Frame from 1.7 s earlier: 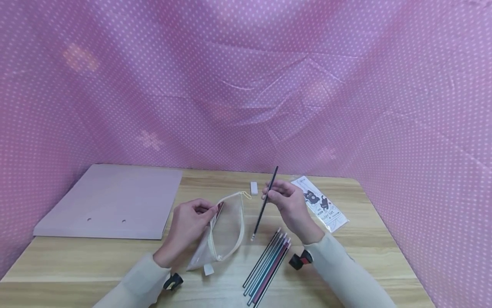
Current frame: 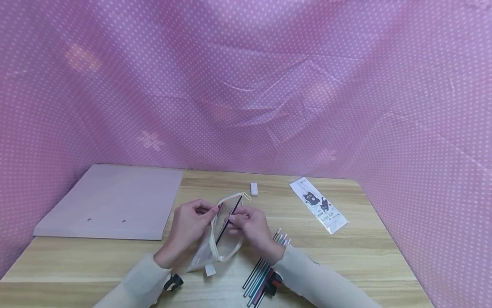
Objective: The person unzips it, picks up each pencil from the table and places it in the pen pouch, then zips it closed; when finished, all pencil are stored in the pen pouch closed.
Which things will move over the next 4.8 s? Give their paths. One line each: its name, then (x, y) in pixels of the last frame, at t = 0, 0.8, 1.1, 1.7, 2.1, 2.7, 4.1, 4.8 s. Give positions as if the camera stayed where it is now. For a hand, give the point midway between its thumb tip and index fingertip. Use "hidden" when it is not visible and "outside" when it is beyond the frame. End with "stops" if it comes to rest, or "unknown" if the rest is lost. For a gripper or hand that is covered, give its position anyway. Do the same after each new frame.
black striped pencil: (254, 271) (254, 271) (254, 271) (254, 271) (254, 271) (254, 271) (258, 264) (259, 255)
right hand: (227, 216) (226, 221) (227, 217) (252, 205) (257, 206) (248, 253) (254, 267) (249, 262)

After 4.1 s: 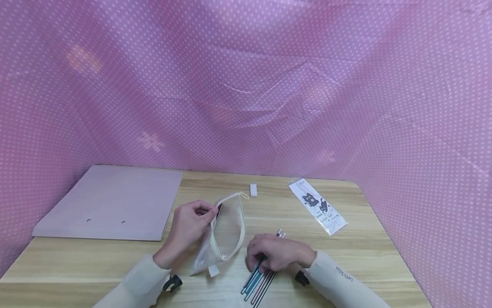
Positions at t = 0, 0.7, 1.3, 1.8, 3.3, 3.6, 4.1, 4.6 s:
black striped pencil: (259, 264) (260, 255) (269, 215) (268, 205) (230, 214) (227, 218) (224, 220) hidden
right hand: (253, 268) (249, 263) (261, 209) (272, 190) (236, 203) (230, 209) (225, 216) (236, 206)

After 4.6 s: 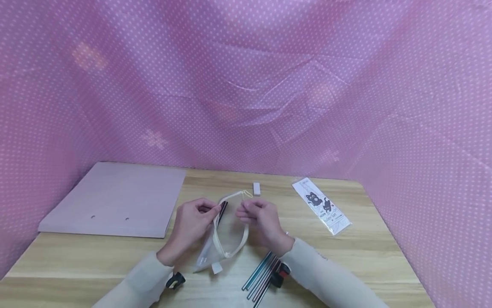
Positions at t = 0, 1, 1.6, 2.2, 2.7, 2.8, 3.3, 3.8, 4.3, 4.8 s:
light teal pencil: hidden (254, 275) (254, 275) (257, 271) (257, 270) (257, 266) (265, 239) (271, 209) (263, 203) (249, 210)
right hand: (239, 204) (249, 265) (254, 269) (258, 267) (253, 267) (250, 265) (250, 233) (272, 188) (270, 189) (255, 198)

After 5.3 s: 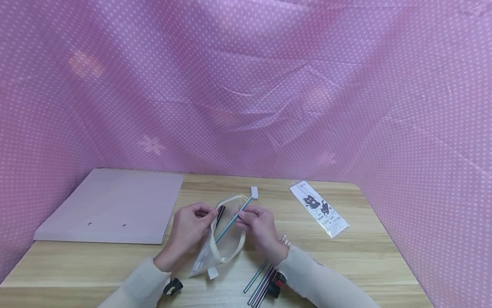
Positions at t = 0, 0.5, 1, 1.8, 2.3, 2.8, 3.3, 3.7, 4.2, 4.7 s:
teal striped pencil: (258, 272) (258, 272) (258, 272) (258, 272) (258, 272) (258, 272) (258, 272) (262, 265) (259, 256) (263, 246)
right hand: (236, 212) (227, 217) (228, 216) (252, 202) (265, 200) (248, 242) (247, 269) (251, 271) (246, 266) (246, 245)

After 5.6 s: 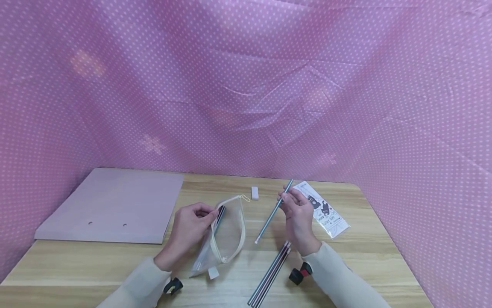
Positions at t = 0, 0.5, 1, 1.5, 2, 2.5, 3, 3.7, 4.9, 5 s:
teal striped pencil: (274, 211) (265, 210) (245, 216) (230, 221) (229, 219) (228, 222) (227, 220) hidden hidden hidden
right hand: (280, 190) (272, 193) (253, 199) (232, 210) (230, 211) (228, 217) (228, 215) (233, 212) (258, 270) (262, 279)

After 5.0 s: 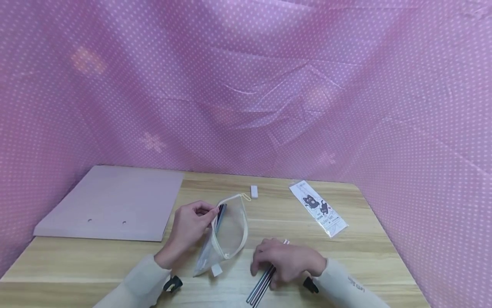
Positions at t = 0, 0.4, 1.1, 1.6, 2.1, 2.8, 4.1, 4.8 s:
dark teal striped pencil: (262, 277) (264, 271) (265, 266) (267, 228) (278, 203) (265, 195) (232, 212) (226, 215)
right hand: (260, 276) (264, 270) (264, 266) (256, 228) (278, 190) (267, 187) (228, 211) (222, 218)

